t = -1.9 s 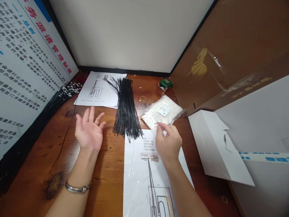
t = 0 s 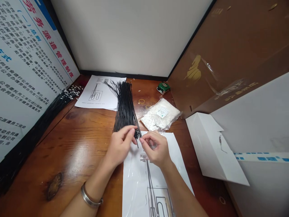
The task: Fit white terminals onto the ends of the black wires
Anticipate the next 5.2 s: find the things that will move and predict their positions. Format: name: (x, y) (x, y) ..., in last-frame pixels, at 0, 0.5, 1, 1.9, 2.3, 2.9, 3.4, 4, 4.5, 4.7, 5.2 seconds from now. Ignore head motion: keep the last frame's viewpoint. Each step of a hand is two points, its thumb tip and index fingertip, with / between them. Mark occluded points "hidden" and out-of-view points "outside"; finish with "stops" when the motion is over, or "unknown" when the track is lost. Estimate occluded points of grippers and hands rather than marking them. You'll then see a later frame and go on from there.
thin black wire: hidden (134, 116) (134, 116) (134, 118) (135, 124) (135, 127) (135, 130) (137, 137) (137, 142) (135, 143) (130, 145)
left hand: (134, 130)/(137, 128) (142, 139)/(144, 148) (138, 141)/(136, 151) (135, 141)/(140, 134) (136, 141)/(144, 141) (133, 144)/(144, 140) (134, 143)/(144, 141) (133, 141)/(142, 132) (134, 140)/(142, 133) (134, 141)/(143, 133) (134, 142)/(144, 138)
right hand: (142, 138)/(143, 145) (143, 134)/(138, 132) (142, 137)/(145, 143) (137, 147)/(140, 149) (139, 141)/(135, 142) (136, 146)/(135, 147) (136, 144)/(135, 145) (135, 146)/(134, 147) (136, 145)/(136, 146) (136, 143)/(135, 143) (135, 144)/(135, 143)

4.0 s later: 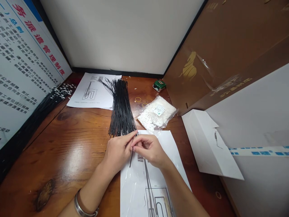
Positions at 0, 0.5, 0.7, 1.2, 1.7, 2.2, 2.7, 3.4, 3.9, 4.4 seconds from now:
thin black wire: (134, 137) (134, 142) (132, 143) (127, 146) (133, 164) (130, 170) (133, 173) (136, 178) (121, 179) (120, 177)
left hand: (130, 141)/(139, 132) (131, 140)/(139, 132) (131, 141)/(140, 133) (131, 142)/(141, 138) (130, 142)/(139, 132) (131, 142)/(139, 132) (129, 142)/(138, 130) (129, 135)/(136, 129) (129, 137)/(130, 136) (126, 128)/(125, 125)
right hand: (132, 147)/(131, 148) (133, 145)/(132, 147) (133, 143)/(132, 144) (132, 145)/(132, 144) (132, 148)/(130, 147) (131, 148)/(130, 148) (132, 148)/(130, 147) (131, 149)/(129, 151) (137, 135)/(133, 126) (135, 140)/(127, 137)

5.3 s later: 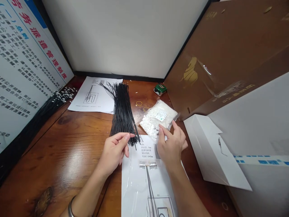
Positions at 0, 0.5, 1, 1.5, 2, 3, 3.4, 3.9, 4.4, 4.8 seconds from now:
thin black wire: (110, 181) (109, 183) (109, 184) (122, 183) (120, 183) (115, 183) (115, 183) (114, 183) stops
small white terminal: hidden hidden (159, 130) (138, 137) (137, 136) (138, 137) (139, 136) (138, 138) stops
left hand: (129, 133)/(134, 135) (133, 136)/(135, 140) (134, 137)/(135, 139) (135, 138)/(134, 146) (136, 140)/(136, 144) stops
right hand: (161, 130)/(158, 126) (160, 131)/(159, 129) (161, 129)/(161, 130) (139, 139)/(138, 139) (138, 138)/(137, 136) (139, 137)/(138, 135) (139, 137)/(140, 137) (140, 138)/(139, 137) stops

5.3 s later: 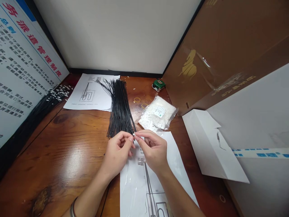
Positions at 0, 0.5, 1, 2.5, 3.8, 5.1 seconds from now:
thin black wire: (110, 182) (110, 183) (109, 183) (109, 183) (18, 164) (19, 157)
left hand: (134, 136)/(134, 141) (134, 136)/(135, 141) (134, 135)/(134, 138) (133, 135)/(133, 138) (19, 128)/(41, 113) (134, 142)/(136, 136)
right hand: (137, 137)/(134, 136) (137, 137)/(134, 137) (136, 137)/(134, 137) (136, 136)/(135, 135) (157, 126)/(156, 122) (139, 134)/(135, 135)

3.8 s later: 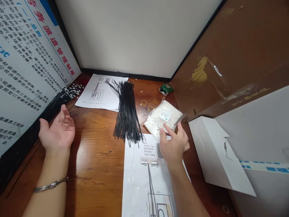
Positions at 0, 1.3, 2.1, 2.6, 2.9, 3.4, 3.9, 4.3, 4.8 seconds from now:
thin black wire: (38, 151) (44, 143) stops
thin black wire: hidden hidden (132, 124) (134, 134) (139, 142) (134, 147) (131, 152) (132, 160) (133, 164)
left hand: (39, 120)/(59, 108) (140, 143)/(141, 137) (137, 141)/(141, 132) (133, 140)/(141, 142) (137, 142)/(143, 142) (134, 133)/(138, 134) (131, 132)/(135, 143) (133, 134)/(136, 146) (135, 137)/(137, 154)
right hand: (162, 129)/(162, 125) (145, 135)/(141, 136) (144, 143)/(139, 143) (152, 134)/(149, 136) (145, 138)/(141, 138) (141, 145)/(139, 148) (152, 135)/(150, 136) (146, 136)/(144, 139) (147, 136)/(143, 136)

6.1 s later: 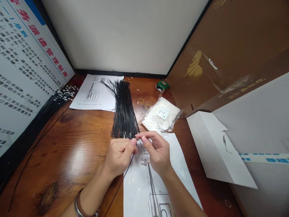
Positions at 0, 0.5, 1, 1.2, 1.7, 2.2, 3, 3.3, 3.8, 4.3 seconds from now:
thin black wire: (127, 171) (130, 176) (124, 176) (125, 177) (126, 179) (117, 180) (111, 180) (112, 180) (114, 177) (103, 171)
small white terminal: hidden hidden hidden hidden (143, 139) (143, 138) (139, 135) (139, 135) (140, 135) (142, 134)
left hand: (135, 139)/(138, 157) (127, 134)/(135, 135) (129, 133)/(136, 139) (129, 134)/(137, 143) (140, 141)/(138, 138) (139, 139)/(139, 144) (138, 137)/(137, 141) (138, 136)/(139, 138) (133, 130)/(131, 130) (126, 126)/(127, 126)
right hand: (143, 137)/(139, 137) (143, 138)/(141, 139) (137, 145)/(135, 147) (147, 137)/(144, 137) (145, 138)/(142, 138) (146, 140)/(142, 140) (140, 136)/(137, 133) (140, 136)/(139, 133) stops

